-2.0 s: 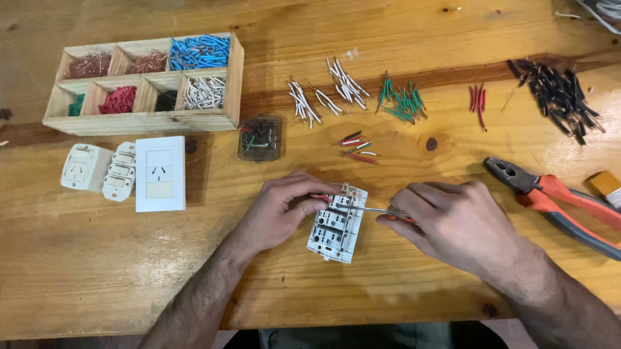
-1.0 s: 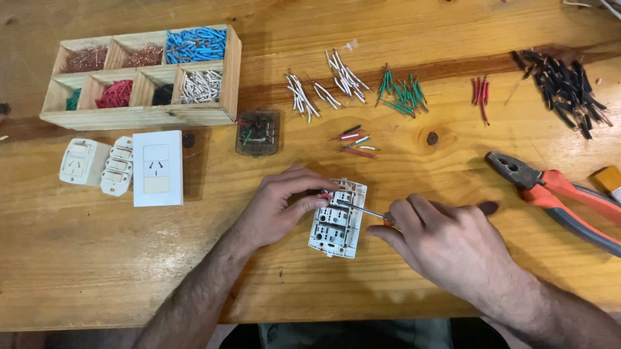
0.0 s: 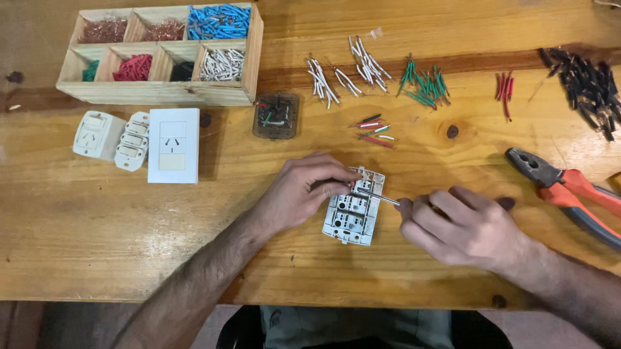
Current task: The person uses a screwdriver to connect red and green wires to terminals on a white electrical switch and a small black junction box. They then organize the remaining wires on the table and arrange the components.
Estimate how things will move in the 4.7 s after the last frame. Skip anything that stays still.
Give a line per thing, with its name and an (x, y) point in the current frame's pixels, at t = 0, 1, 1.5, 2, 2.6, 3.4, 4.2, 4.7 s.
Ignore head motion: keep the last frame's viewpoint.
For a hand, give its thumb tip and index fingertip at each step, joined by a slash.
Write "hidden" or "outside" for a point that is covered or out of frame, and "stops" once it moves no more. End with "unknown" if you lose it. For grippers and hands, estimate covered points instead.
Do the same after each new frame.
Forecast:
orange and black screwdriver: (412, 207) (416, 203) (386, 176) (389, 166) (396, 159) (429, 181) (421, 188) (422, 189)
short red wire: (349, 184) (344, 184) (351, 178) (360, 172) (364, 166) (361, 173) stops
right hand: (404, 198)/(421, 219) (394, 208)/(412, 199) (350, 188)/(345, 175) (356, 178)/(354, 174) (363, 170)/(364, 172) (421, 189)/(427, 186) (409, 193)/(423, 185) (410, 189)/(421, 192)

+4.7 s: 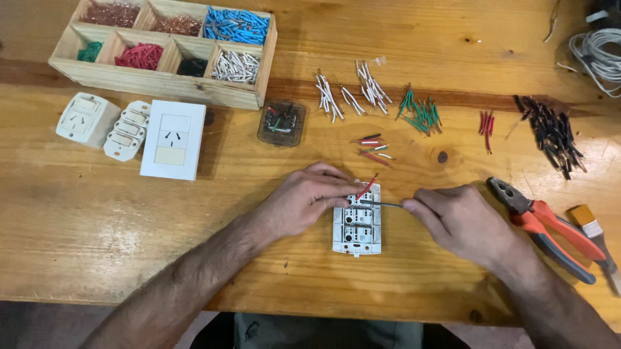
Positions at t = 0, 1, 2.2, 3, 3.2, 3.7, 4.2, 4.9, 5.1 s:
orange and black screwdriver: (417, 207) (415, 210) (416, 211) (414, 212) (411, 211) (387, 185) (400, 171) (408, 169) (409, 169)
right hand: (407, 207)/(415, 210) (400, 221)/(403, 213) (403, 222)/(413, 191) (393, 218)/(421, 205) (393, 215)/(408, 204) (359, 195)/(357, 194) (381, 170)/(373, 189) (396, 165)/(388, 192) (399, 163)/(389, 190)

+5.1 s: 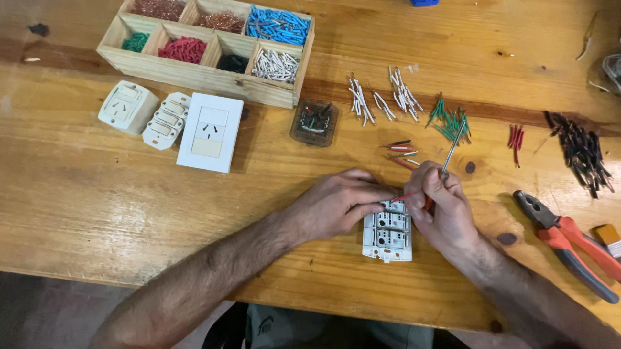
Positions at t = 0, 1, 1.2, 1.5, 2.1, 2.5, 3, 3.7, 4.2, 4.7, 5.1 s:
white three-module electrical switch: (387, 226) (385, 225) (383, 225) (379, 229) (379, 227) (380, 227) (379, 220) (376, 218) (369, 212) stops
orange and black screwdriver: (442, 174) (438, 191) (425, 197) (422, 199) (420, 197) (419, 196) (416, 199) (415, 199) (414, 204) stops
short red wire: (406, 196) (389, 194) (382, 196) (373, 204) (383, 190) (377, 188) (386, 201) (377, 205) (364, 184) (352, 172) (352, 170)
left hand: (388, 208)/(400, 200) (384, 212)/(390, 203) (379, 204)/(387, 202) (382, 207)/(388, 207) (385, 197)/(387, 200) (383, 194)/(387, 197) (380, 225)/(386, 226) (365, 211)/(380, 212) (356, 180)/(361, 174) (349, 170)/(350, 167) (351, 170)/(354, 165)
right hand: (434, 168)/(420, 193) (404, 196)/(405, 184) (389, 215)/(387, 192) (393, 214)/(394, 202) (394, 211)/(395, 202) (395, 206)/(397, 198) (397, 211)/(400, 200) (395, 211)/(400, 198) (394, 208)/(396, 194) (394, 206)/(395, 189) (393, 206)/(393, 187)

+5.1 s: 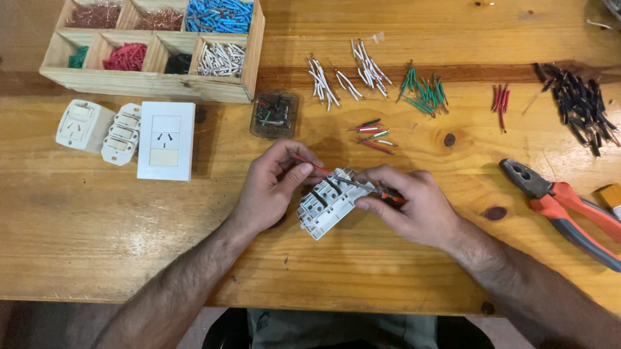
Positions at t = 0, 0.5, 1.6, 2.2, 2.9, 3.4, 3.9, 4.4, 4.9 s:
white three-module electrical switch: (330, 204) (337, 205) (330, 193) (329, 192) (332, 195) (326, 189) stops
orange and black screwdriver: (382, 193) (406, 196) (380, 215) (382, 209) (381, 219) (374, 203) (369, 203) (380, 201) (374, 207)
short red wire: (312, 165) (324, 183) (308, 197) (313, 197) (317, 204) (312, 193) (306, 191) (312, 198) (315, 203)
left hand: (310, 165)/(314, 159) (352, 236)/(346, 163) (332, 215)/(338, 177) (330, 209)/(335, 173) (333, 218)/(338, 182) (329, 211)/(329, 174) (329, 211)/(328, 171) (329, 210)/(331, 171) (327, 210)/(331, 176)
right hand: (356, 199)/(354, 178) (402, 196)/(401, 208) (376, 208)/(388, 238) (372, 208)/(388, 208) (370, 202)/(375, 229) (366, 197)/(366, 188) (373, 191)/(369, 194) (374, 197)/(387, 216) (361, 210)/(370, 226)

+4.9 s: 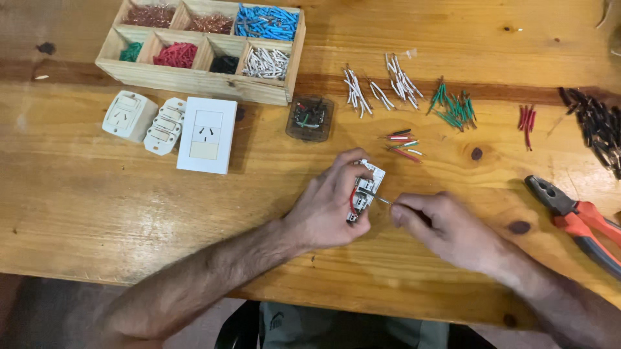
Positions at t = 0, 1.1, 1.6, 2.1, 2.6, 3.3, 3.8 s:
orange and black screwdriver: (406, 209) (392, 199) (406, 172) (430, 168) (427, 165) (432, 170) (431, 170)
short red wire: (351, 201) (358, 208) (386, 160) (399, 168) (396, 165) (392, 173) (392, 173)
left hand: (361, 209)/(369, 176) (374, 203)/(374, 162) (376, 201)/(371, 158) (378, 198)/(374, 163) (370, 178)/(372, 169) (370, 177)/(371, 176) (371, 179)/(368, 174)
right hand: (393, 212)/(400, 228) (359, 206)/(353, 184) (387, 162)/(380, 183) (409, 153)/(395, 167) (403, 154)/(391, 166) (398, 160)/(394, 174) (392, 175)/(393, 178)

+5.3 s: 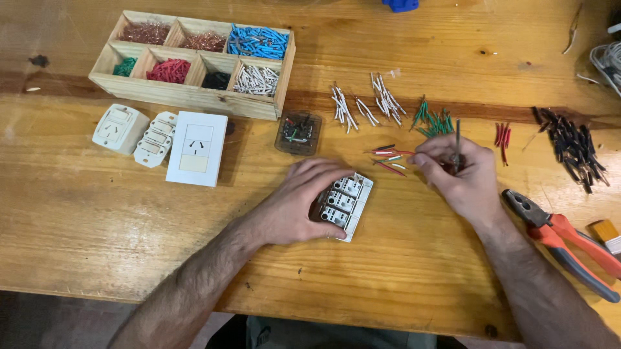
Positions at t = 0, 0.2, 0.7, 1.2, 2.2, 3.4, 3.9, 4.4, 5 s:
white three-module electrical switch: (344, 205) (343, 207) (347, 208) (348, 207) (337, 205) (246, 153) stops
orange and black screwdriver: (456, 160) (439, 165) (424, 164) (421, 180) (393, 196) (394, 192) (394, 192) (394, 192) (424, 185)
short red wire: (405, 152) (398, 157) (390, 158) stops
small black junction box: (298, 134) (298, 134) (298, 134) (298, 134) (298, 134) (298, 134) (299, 137) (343, 226) (348, 210)
left hand: (347, 242)/(352, 171) (345, 239)/(352, 176) (350, 240)/(357, 179) (351, 239)/(357, 178) (335, 218)/(333, 160) (235, 188)/(225, 185) (266, 198)/(257, 191) (337, 231)/(339, 202) (340, 218)/(346, 192)
right hand: (413, 161)/(415, 150) (404, 166)/(405, 153) (397, 162)/(398, 156) (390, 180)/(397, 168) (377, 198)/(385, 177) (287, 182)/(282, 168) (304, 149)/(307, 121) (348, 244)/(350, 216) (415, 189)/(422, 175)

